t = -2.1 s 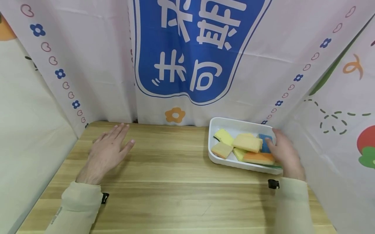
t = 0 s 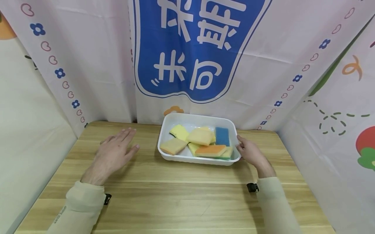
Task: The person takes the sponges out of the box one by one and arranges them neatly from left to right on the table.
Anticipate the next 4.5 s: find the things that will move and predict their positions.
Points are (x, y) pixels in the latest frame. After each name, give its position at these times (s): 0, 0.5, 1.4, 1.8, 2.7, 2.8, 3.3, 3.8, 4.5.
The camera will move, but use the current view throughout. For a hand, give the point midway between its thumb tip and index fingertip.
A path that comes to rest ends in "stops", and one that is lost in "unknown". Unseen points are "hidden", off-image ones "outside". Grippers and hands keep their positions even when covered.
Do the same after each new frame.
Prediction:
white plastic box: (199, 139) (186, 140) (182, 139) stops
tan sponge with orange backing: (174, 147) (174, 147) (174, 147) (174, 147) (162, 149) (162, 146) (162, 147) (160, 151) (154, 166)
left hand: (132, 138) (133, 139) (141, 142) (148, 147) (151, 151) (150, 149) (145, 150) (142, 156) (135, 165)
right hand: (232, 141) (220, 139) (215, 135) stops

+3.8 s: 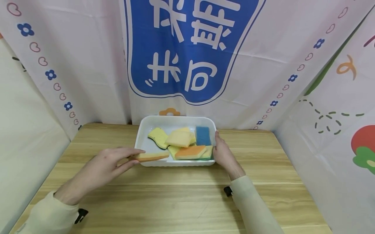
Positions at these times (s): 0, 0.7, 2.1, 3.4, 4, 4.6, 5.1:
tan sponge with orange backing: (151, 157) (147, 171) (134, 180) (130, 185) (126, 183) stops
left hand: (137, 159) (129, 168) (117, 176) (121, 189) (116, 189) (128, 174) (144, 162)

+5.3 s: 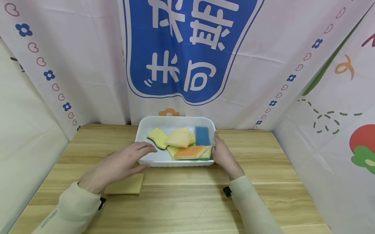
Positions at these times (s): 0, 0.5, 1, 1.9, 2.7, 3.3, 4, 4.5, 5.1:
pale yellow sponge: (178, 138) (178, 138) (181, 140) (185, 141) (183, 141) (180, 147) (177, 161) (178, 177) (158, 176)
left hand: (148, 158) (165, 150) (176, 141) (182, 139) (180, 139) (176, 145) (174, 159) (175, 175) (173, 178)

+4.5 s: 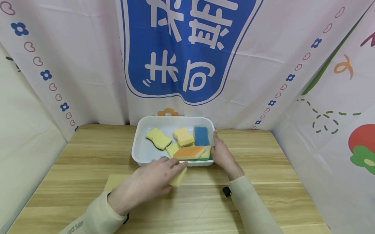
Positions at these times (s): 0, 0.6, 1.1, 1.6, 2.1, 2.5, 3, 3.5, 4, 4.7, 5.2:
pale yellow sponge: (178, 177) (157, 177) (154, 182) (151, 181) (150, 180) (168, 188) stops
orange-topped sponge: (189, 153) (189, 153) (189, 153) (189, 153) (189, 153) (189, 153) (189, 153) (196, 152) (197, 151) (198, 149) (201, 153)
left hand: (174, 176) (172, 178) (169, 179) (166, 180) (164, 178) (170, 172) (179, 162) (188, 153) (186, 151) (185, 148) (187, 153)

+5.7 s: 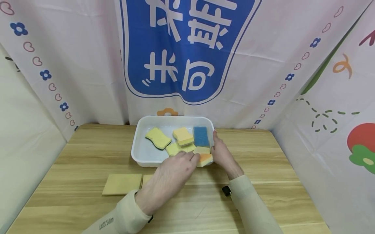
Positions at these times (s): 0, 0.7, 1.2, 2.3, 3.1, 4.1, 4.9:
orange-topped sponge: (203, 159) (207, 175) (206, 181) (195, 181) (190, 179) stops
left hand: (187, 161) (191, 176) (192, 181) (195, 184) (191, 183) (166, 162) (146, 166)

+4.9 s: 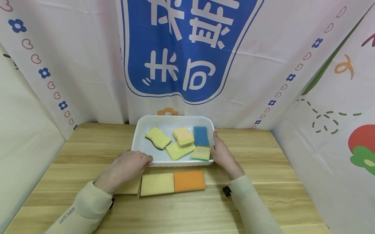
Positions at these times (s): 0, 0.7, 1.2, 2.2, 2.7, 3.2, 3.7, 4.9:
yellow sponge with green backing: (201, 153) (201, 153) (201, 155) (200, 151) (203, 161) (207, 169) (213, 174) (212, 177)
right hand: (210, 137) (200, 137) (194, 158) (197, 153) (199, 163) (205, 170) (210, 174) (209, 181)

